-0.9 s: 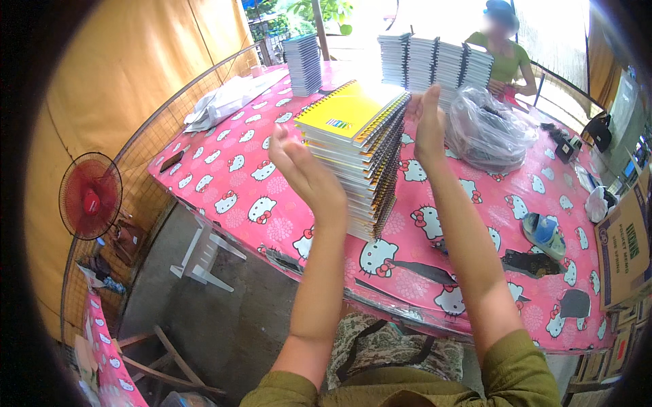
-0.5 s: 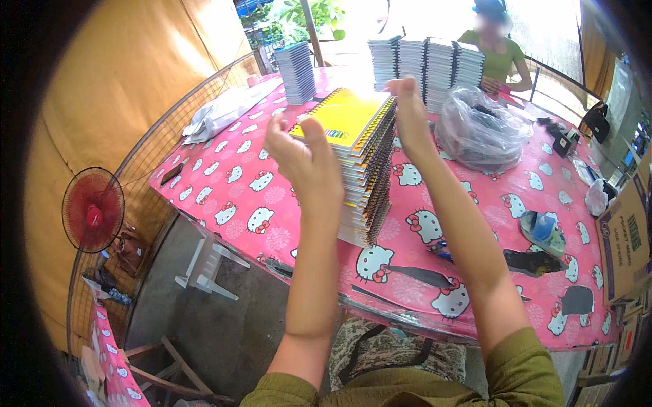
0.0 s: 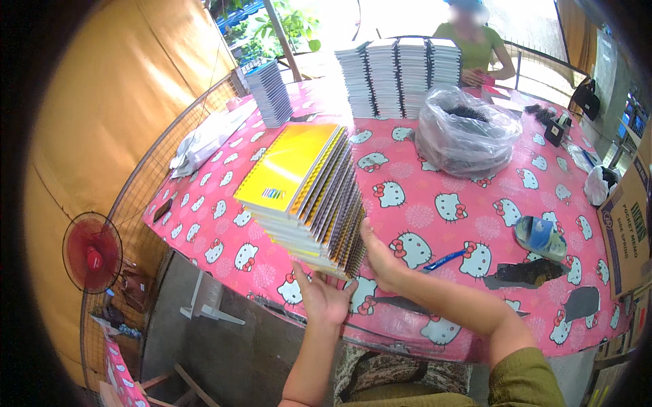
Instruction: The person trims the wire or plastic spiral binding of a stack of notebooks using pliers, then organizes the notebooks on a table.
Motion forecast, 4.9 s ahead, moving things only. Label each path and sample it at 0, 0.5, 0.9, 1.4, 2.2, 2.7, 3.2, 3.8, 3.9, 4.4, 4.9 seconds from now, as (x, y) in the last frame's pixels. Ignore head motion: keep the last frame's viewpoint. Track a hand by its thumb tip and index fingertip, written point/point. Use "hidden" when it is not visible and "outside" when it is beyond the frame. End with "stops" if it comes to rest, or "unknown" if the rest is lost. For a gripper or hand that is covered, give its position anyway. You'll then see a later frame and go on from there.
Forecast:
stack of yellow spiral notebooks: (309, 203) (296, 159) (312, 127) (328, 100) (334, 89) (340, 87) (335, 87) (336, 84) (335, 83) (332, 78) (330, 79)
left hand: (292, 263)/(324, 258) (282, 200)/(303, 196) (296, 161)/(310, 160) (304, 128)/(321, 145) (314, 108)/(331, 122) (305, 105)/(304, 115) (319, 99)/(332, 100) (317, 91)/(330, 93) (306, 85)/(316, 85) (310, 57)/(302, 61) (362, 140)/(351, 135)
right hand: (367, 217)/(353, 228) (346, 190)/(349, 198) (406, 216)/(404, 196) (410, 218)/(407, 196) (411, 223)/(407, 199) (410, 223)/(409, 200) (409, 224)/(407, 200) (407, 223)/(407, 199) (407, 223)/(408, 199) (406, 220)/(405, 196) (406, 217)/(406, 194)

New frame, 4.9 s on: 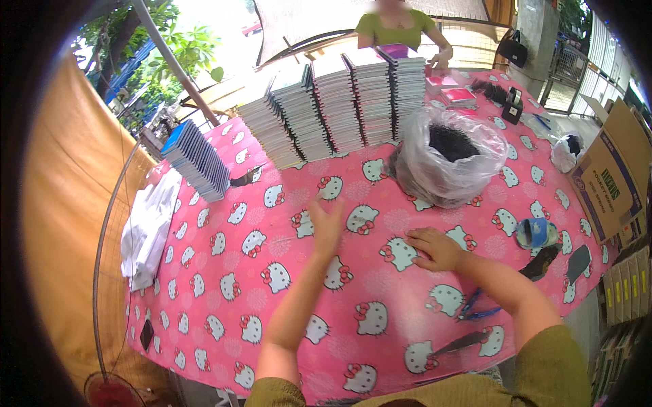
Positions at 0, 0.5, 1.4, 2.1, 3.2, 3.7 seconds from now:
stack of blue spiral notebooks: (197, 161) (197, 161) (197, 161) (193, 163) (219, 149) (236, 138)
left hand: (340, 200)/(319, 194) (383, 272)/(326, 269) (227, 199)/(194, 211) (226, 193)/(199, 194) (254, 183)/(225, 185) (273, 172)/(240, 175)
right hand: (414, 263)/(405, 240) (461, 323)/(449, 303) (492, 294)/(504, 277) stops

